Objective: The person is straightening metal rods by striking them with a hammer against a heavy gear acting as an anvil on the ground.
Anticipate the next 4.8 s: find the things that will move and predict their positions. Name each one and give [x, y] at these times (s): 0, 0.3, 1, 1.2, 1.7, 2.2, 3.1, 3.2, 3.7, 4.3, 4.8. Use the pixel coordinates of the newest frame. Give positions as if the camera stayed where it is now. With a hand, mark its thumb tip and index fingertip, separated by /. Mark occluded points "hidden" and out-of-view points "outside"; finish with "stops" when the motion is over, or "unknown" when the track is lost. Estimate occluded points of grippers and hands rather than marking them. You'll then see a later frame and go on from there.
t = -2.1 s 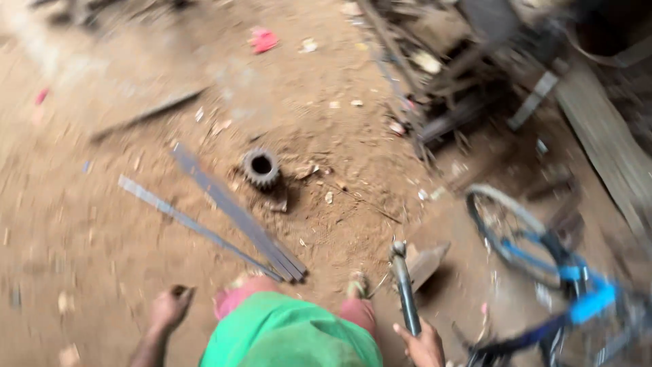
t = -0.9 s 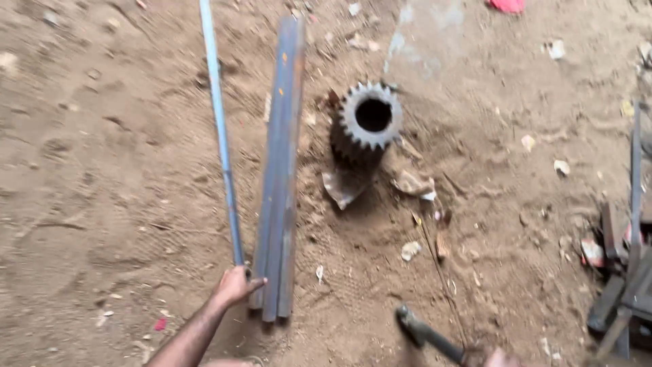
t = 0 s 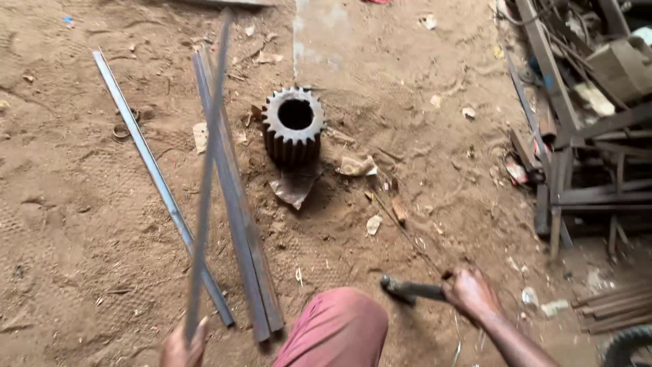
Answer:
ball-peen hammer: [418, 291] [421, 299] [354, 260] [351, 256] [461, 160] [357, 106] [370, 204] [367, 229] [366, 243] [593, 214] [351, 191]
long steel angle bar: [209, 178] [288, 134] [344, 83] [312, 109] [305, 116] [305, 120] [306, 133] [314, 129] [338, 81] [313, 106] [309, 108]
left hand: [206, 316]/[200, 320] [274, 230]/[269, 239] [344, 106]/[357, 131] [305, 176]/[305, 187] [281, 229]/[274, 235] [282, 227]/[270, 236] [281, 237]/[275, 241] [299, 209]/[295, 218] [341, 131]/[341, 143] [289, 220]/[276, 218] [293, 214]/[290, 216]
right hand: [447, 285]/[446, 275] [449, 301]/[449, 286] [367, 314]/[365, 320] [353, 305]/[359, 310] [386, 216]/[396, 214] [343, 171]/[347, 176] [358, 253]/[370, 246] [359, 267]/[369, 264] [359, 273]/[358, 276] [416, 161]/[431, 152] [348, 252]/[360, 237]

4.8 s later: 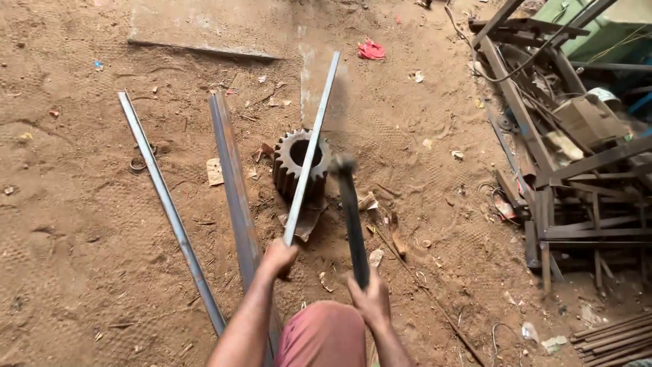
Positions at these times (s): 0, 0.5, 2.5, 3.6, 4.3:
ball-peen hammer: [352, 222] [363, 273] [382, 256] [382, 288] [412, 293]
long steel angle bar: [312, 150] [343, 115] [298, 220] [353, 182] [348, 183]
left hand: [298, 246]/[295, 248] [345, 132]/[358, 151] [270, 349]/[264, 346] [353, 211]/[366, 238] [460, 308]/[444, 262]
right hand: [352, 280]/[362, 265] [358, 309]/[356, 316] [367, 299]/[375, 297] [368, 290]/[385, 292] [367, 280]/[371, 265]

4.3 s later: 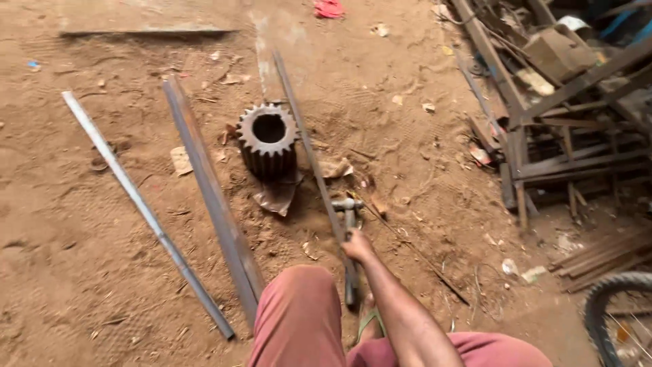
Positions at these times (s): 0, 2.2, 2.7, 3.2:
long steel angle bar: [310, 153] [325, 178] [324, 158] [384, 130]
right hand: [342, 245]/[346, 230] [393, 268]/[395, 239] [349, 263]/[364, 255] [450, 217]/[459, 203]

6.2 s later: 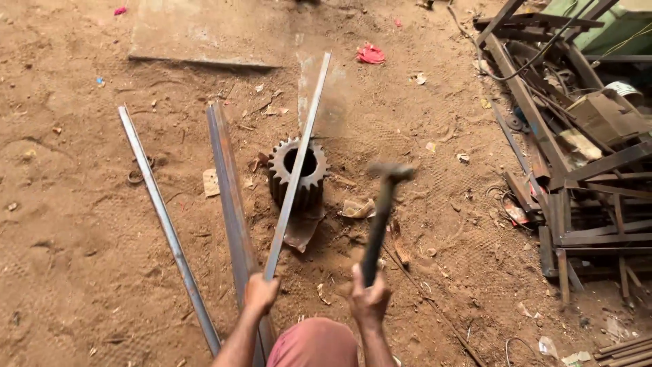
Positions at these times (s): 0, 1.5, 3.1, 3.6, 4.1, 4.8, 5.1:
ball-peen hammer: [379, 222] [370, 280] [402, 141] [381, 238] [380, 283] [379, 281] [383, 276]
long steel angle bar: [298, 168] [341, 120] [299, 213] [297, 212] [339, 141] [345, 139] [320, 176]
left hand: [281, 273]/[276, 282] [347, 134]/[363, 154] [269, 341]/[262, 337] [269, 335]/[262, 344] [342, 172]/[352, 193] [354, 173]/[364, 189] [340, 272]/[323, 273]
right hand: [359, 268]/[359, 271] [342, 356]/[346, 360] [368, 207]/[378, 200] [368, 275]/[378, 272] [368, 318]/[382, 318] [366, 317]/[379, 318] [369, 312]/[369, 317]

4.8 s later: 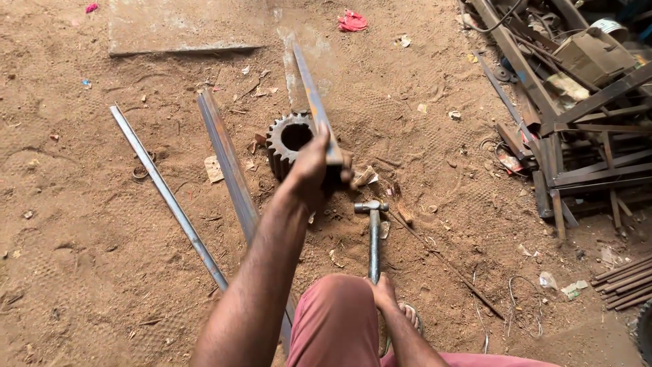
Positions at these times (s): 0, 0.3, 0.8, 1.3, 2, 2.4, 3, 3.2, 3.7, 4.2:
ball-peen hammer: [374, 243] [376, 237] [373, 236] [428, 100] [302, 76] [315, 94] [375, 221] [388, 226] [382, 202] [396, 215]
long steel angle bar: [315, 102] [302, 146] [291, 169] [292, 179] hidden hidden [296, 185] [303, 138] [367, 72] [391, 81]
left hand: [325, 132]/[338, 147] [331, 234]/[316, 238] [290, 287]/[278, 297] [289, 301]/[275, 318] unknown
right hand: [366, 278]/[379, 277] [367, 272]/[368, 277] [366, 269]/[366, 275] [373, 182]/[382, 180] [322, 160]/[336, 143] [325, 168]/[341, 146] [376, 249]/[386, 242] [393, 243]/[398, 248] [392, 231]/[396, 225] [406, 232]/[409, 230]

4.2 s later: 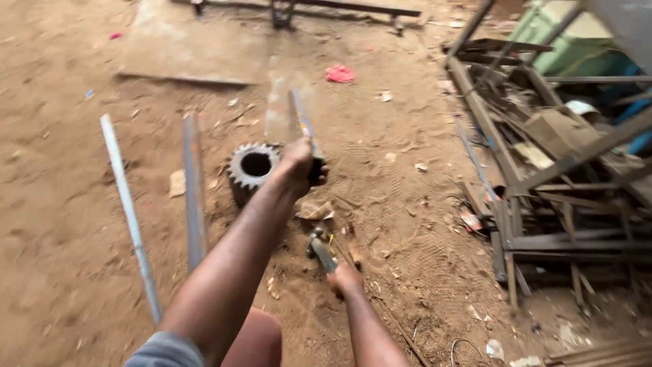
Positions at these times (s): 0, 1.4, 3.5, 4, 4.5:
ball-peen hammer: [324, 256] [318, 192] [330, 272] [333, 188] [292, 144]
long steel angle bar: [304, 124] [269, 123] [251, 113] [258, 119] [256, 120]
left hand: [305, 131]/[319, 147] [245, 204]/[233, 209] [258, 174]/[256, 184] [260, 204]/[257, 208] [259, 207]/[258, 212]
right hand: [330, 275]/[336, 273] [304, 234]/[308, 230] [315, 314]/[323, 311] [293, 201]/[304, 192] [280, 199]/[288, 201]

